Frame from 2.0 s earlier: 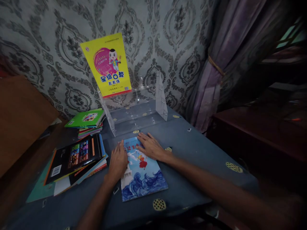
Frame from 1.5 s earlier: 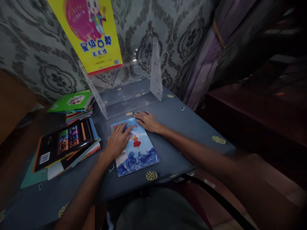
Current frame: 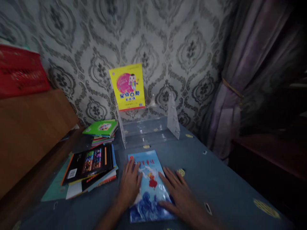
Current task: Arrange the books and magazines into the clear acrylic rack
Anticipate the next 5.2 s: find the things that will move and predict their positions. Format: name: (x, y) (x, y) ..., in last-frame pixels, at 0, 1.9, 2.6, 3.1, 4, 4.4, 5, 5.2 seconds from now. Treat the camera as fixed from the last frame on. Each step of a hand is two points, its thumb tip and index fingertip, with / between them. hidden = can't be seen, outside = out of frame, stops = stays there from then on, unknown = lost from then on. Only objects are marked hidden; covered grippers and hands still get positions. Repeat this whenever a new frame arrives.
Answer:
blue fairy-tale book: (148, 183) (141, 160) (142, 164) (148, 167) (149, 167) (145, 171) (148, 173) (148, 173)
left hand: (139, 172)/(139, 162) (126, 158)/(124, 155) (124, 155)/(126, 153) (132, 159)/(129, 153) (133, 163)/(131, 156) (131, 166)/(132, 158) stops
right hand: (159, 200)/(156, 172) (157, 159)/(150, 160) (155, 153)/(152, 156) (158, 154)/(151, 153) (157, 155)/(156, 145) (150, 164)/(141, 159) (143, 161)/(142, 152) (144, 160)/(144, 150)

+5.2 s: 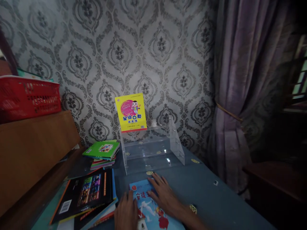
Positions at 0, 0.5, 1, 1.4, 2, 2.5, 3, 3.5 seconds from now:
blue fairy-tale book: (153, 211) (157, 224) (155, 220) (156, 222) outside outside outside outside
left hand: (131, 199)/(132, 190) (133, 202)/(134, 194) outside/(175, 220) outside outside outside (136, 217)/(132, 210) (136, 217)/(133, 211)
right hand: (148, 191)/(147, 179) (154, 185)/(148, 177) (159, 184)/(151, 176) (158, 185)/(151, 178) (162, 207)/(156, 200) (176, 221)/(167, 201) (173, 198)/(172, 194) outside/(145, 221)

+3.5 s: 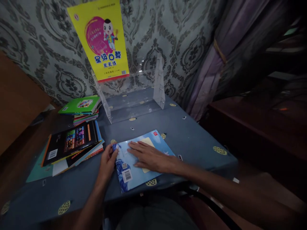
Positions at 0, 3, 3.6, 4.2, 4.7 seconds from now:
blue fairy-tale book: (145, 160) (134, 130) (121, 93) (123, 97) (129, 116)
left hand: (120, 149)/(119, 146) (115, 134)/(118, 129) (103, 97)/(105, 100) (107, 102)/(110, 104) (115, 124)/(115, 121)
right hand: (136, 163)/(128, 149) (150, 132)/(143, 128) (135, 90)/(131, 91) (137, 95)/(132, 96) (143, 113)/(137, 113)

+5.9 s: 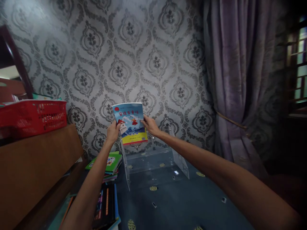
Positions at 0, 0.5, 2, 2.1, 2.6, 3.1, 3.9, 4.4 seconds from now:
blue fairy-tale book: (130, 120) (133, 121) (132, 128) stops
right hand: (141, 121)/(139, 121) (143, 122)/(141, 122) (140, 127)/(143, 130) (141, 128)/(142, 129) (142, 129)/(143, 125) (142, 132)/(142, 127) (143, 131)/(143, 127) (141, 129)/(141, 128)

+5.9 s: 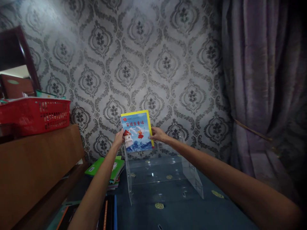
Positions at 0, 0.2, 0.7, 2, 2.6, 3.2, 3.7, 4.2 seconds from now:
left hand: (124, 127)/(128, 131) (125, 129)/(129, 133) (125, 128)/(129, 134) (124, 128)/(129, 132) (121, 129)/(127, 134) (143, 196)/(149, 199) (140, 210)/(148, 219) (142, 217)/(147, 223)
right hand: (148, 139)/(147, 132) (149, 139)/(148, 134) (149, 139)/(148, 134) (145, 127)/(148, 130) (151, 125)/(152, 128) outside outside outside

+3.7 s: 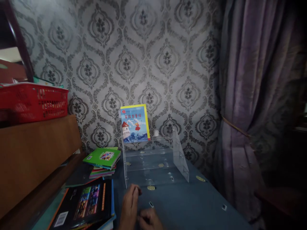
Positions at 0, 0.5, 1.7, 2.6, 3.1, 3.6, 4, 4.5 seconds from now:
teal and white picture book: (46, 215) (46, 215) (46, 215) hidden hidden hidden (45, 212) (67, 169)
left hand: (136, 189)/(142, 197) (137, 195)/(141, 200) (140, 205)/(143, 207) unknown
right hand: (134, 217)/(143, 228) (134, 216)/(144, 225) (131, 219)/outside (133, 217)/outside (134, 216)/(141, 228) (133, 217)/outside stops

